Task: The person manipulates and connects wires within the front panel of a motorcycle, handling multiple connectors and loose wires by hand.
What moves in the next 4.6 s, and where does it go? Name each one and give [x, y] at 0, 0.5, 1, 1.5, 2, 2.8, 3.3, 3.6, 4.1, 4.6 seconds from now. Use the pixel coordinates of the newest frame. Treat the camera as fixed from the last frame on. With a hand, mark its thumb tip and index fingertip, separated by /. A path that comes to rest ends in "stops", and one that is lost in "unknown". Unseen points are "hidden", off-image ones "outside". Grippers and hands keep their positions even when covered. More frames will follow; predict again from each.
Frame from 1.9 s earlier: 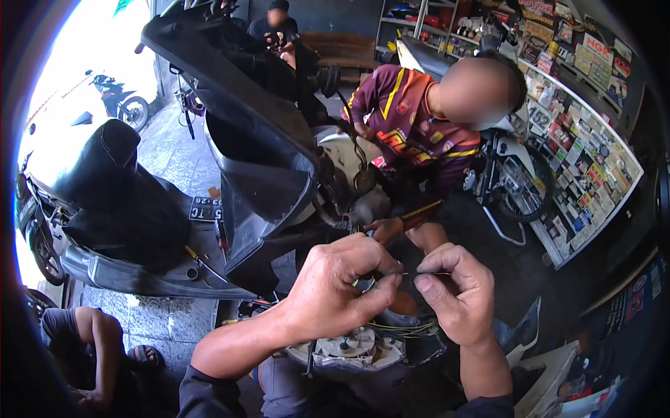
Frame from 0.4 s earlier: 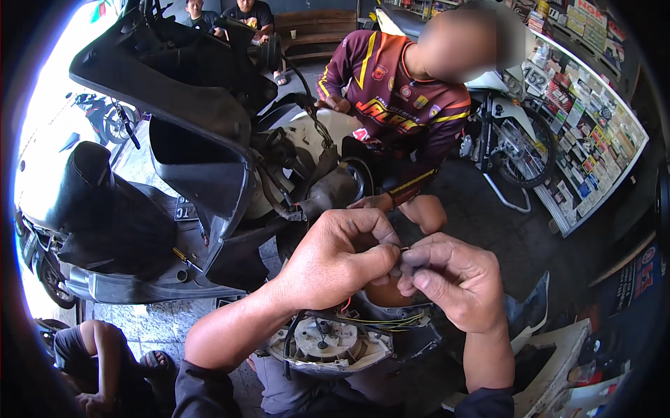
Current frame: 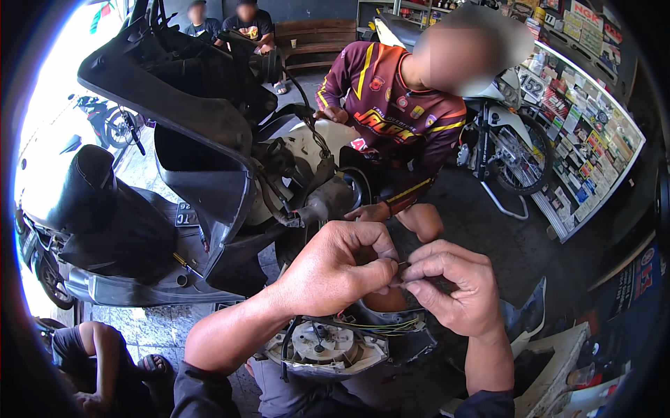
short thin copper jumper wire: [403, 264] [419, 251] [386, 288] [363, 279] [359, 276] [360, 243] [350, 237] [351, 236] hidden hidden
cream plastic wire connector: hidden hidden [352, 284] [344, 284] [347, 282] [345, 260] [338, 249] [339, 246] [345, 244] [349, 244]
left hand: [392, 266]/[392, 271] [379, 269]/[360, 250] [348, 293]/[350, 279] [340, 297]/[341, 283] [340, 296]/[340, 281] [337, 265]/[340, 265] [329, 247]/[332, 251] [328, 240]/[331, 245] [340, 241]/[334, 255] [330, 262]/[341, 250]
right hand: [409, 282]/[407, 274] [426, 263]/[427, 258] [392, 289]/[394, 274] [368, 283]/[377, 267] [366, 278]/[371, 264] [365, 249]/[364, 245] [354, 241]/[352, 239] [354, 235]/[352, 235] [356, 238]/[354, 236] [356, 240]/[356, 238]

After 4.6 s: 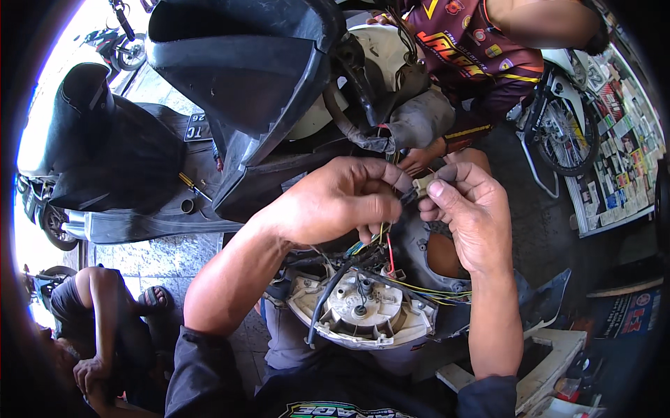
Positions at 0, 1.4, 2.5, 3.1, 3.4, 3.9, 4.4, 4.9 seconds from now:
cream plastic wire connector: [424, 185] [461, 189] [465, 192] [474, 195] [501, 237] [437, 352] [442, 348] [460, 338]
handlebar cover with white speedometer housing: [361, 306] [361, 306] [361, 306] [361, 306] [366, 313] [366, 319] [356, 321] [359, 320]
left hand: [399, 206]/[410, 191] [390, 215]/[400, 205] [394, 221]/[401, 214] [397, 223]/[404, 217] [368, 261]/[382, 231] [369, 275]/[385, 254] [358, 281]/[378, 264] [358, 273]/[379, 253]
right hand: [433, 182]/[431, 179] [475, 182]/[473, 177] [478, 189]/[475, 182] [486, 191]/[485, 185] [505, 236]/[515, 226] [451, 351]/[461, 347] [453, 355]/[460, 343] [473, 342]/[478, 327]

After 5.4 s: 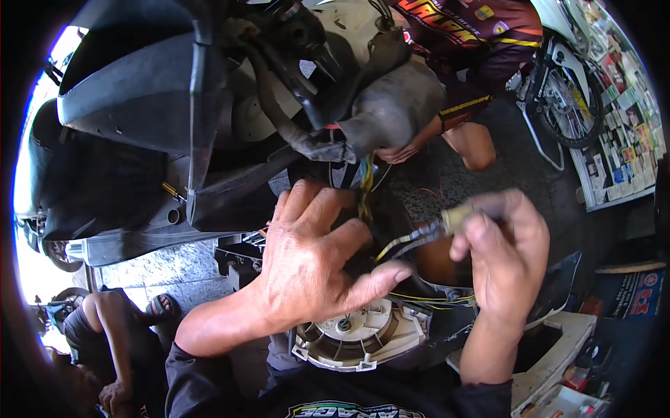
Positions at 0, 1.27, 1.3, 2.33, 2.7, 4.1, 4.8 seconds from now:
cream plastic wire connector: [457, 217] hidden hidden hidden hidden [408, 166] [409, 164]
handlebar cover with white speedometer housing: [348, 325] [351, 283] stops
left hand: [393, 272]/[358, 232] [387, 157]/[399, 149] [387, 154]/[399, 145] [358, 142]/[374, 138] [359, 146]/[374, 142] [396, 171]/[398, 169] [400, 172]/[400, 153]
right hand: [472, 216]/[474, 207] [416, 91]/[394, 84] [418, 89]/[394, 83] [380, 112]/[372, 103] [382, 122]/[386, 109] [445, 160]/[440, 159] [433, 156]/[425, 157]

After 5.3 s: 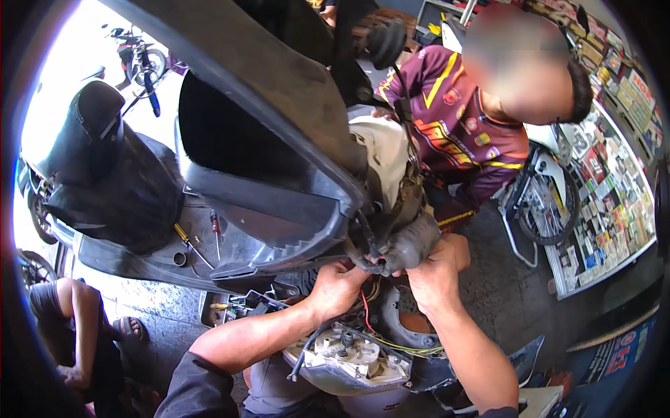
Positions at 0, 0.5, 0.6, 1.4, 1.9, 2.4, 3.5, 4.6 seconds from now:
cream plastic wire connector: hidden hidden hidden hidden hidden [401, 278] [417, 301] [428, 297]
left hand: [375, 261]/[382, 260] [368, 252]/[372, 252] [366, 251]/[369, 251] [364, 259]/[368, 257] [368, 257]/[378, 253] [395, 289]/[404, 283] [367, 320]/[406, 302] [370, 311]/[379, 311]
right hand: [390, 252]/[392, 245] [388, 238]/[388, 226] [388, 235]/[387, 221] [380, 239]/[385, 223] [378, 240]/[383, 232] [420, 272]/[413, 271] [428, 299]/[425, 287] [440, 292]/[436, 283]

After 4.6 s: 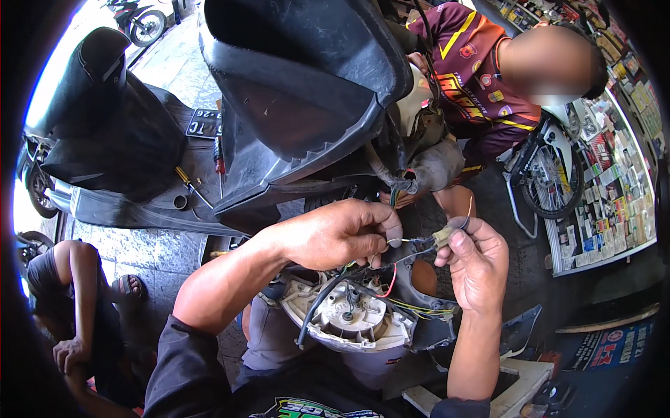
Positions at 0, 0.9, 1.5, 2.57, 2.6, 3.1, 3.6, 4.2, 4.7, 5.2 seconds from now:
short thin copper jumper wire: [468, 214] [476, 221] [478, 227] [433, 291] [434, 292] [443, 294] [441, 294] [436, 294] hidden hidden
cream plastic wire connector: [444, 236] [448, 239] [443, 247] [416, 284] [416, 286] [416, 290] [418, 289] [420, 290] [423, 288] [426, 284]
left hand: [384, 247]/[392, 248] [389, 256]/[397, 254] [411, 258]/[413, 251] [403, 305]/[415, 277] [403, 305]/[415, 276] [406, 299]/[418, 276] [409, 296]/[423, 274] [406, 300]/[425, 276] [406, 299]/[426, 273] [411, 298]/[431, 270]
right hand: [457, 232]/[451, 223] [459, 240]/[456, 227] [453, 251]/[455, 236] [428, 308]/[438, 292] [429, 308]/[439, 293] [440, 304]/[454, 295] [441, 302]/[455, 294] [440, 296]/[447, 290] [444, 301]/[452, 282] [446, 302]/[450, 282]

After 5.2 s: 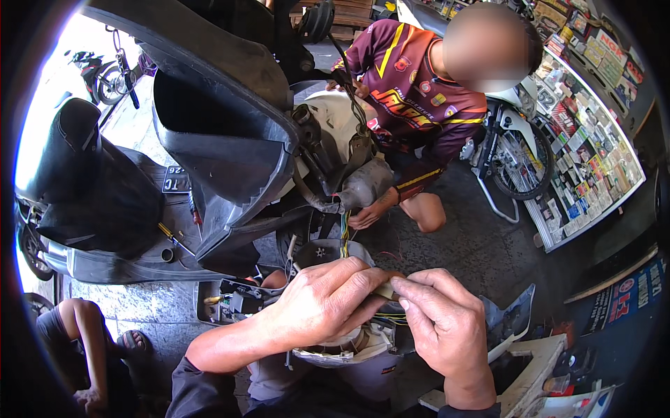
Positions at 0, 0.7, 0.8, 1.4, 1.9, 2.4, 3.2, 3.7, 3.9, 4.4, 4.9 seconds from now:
cream plastic wire connector: [384, 289] [377, 247] [363, 240] [342, 229] [358, 225] stops
red wire: [349, 297] [349, 297] [349, 297] [364, 300] [373, 303] [377, 268] [374, 258] [362, 259] [364, 261] [373, 295] [371, 287]
left hand: [375, 304]/[382, 275] [371, 260]/[372, 248] [360, 250]/[362, 243] [341, 275]/[327, 228] [341, 291]/[345, 274] [348, 288]/[344, 276] [344, 278]/[344, 269] [342, 279]/[339, 269] [341, 278]/[337, 269] [349, 287]/[347, 279] [347, 288]/[349, 275]
right hand: [405, 301]/[402, 283] [396, 273]/[395, 253] [378, 294]/[377, 274] [365, 275]/[362, 273] [369, 272]/[361, 277] [368, 276]/[364, 275] [368, 266]/[366, 264] [363, 265]/[362, 266] [364, 267]/[362, 266] [362, 267]/[366, 273] [367, 262]/[368, 280]

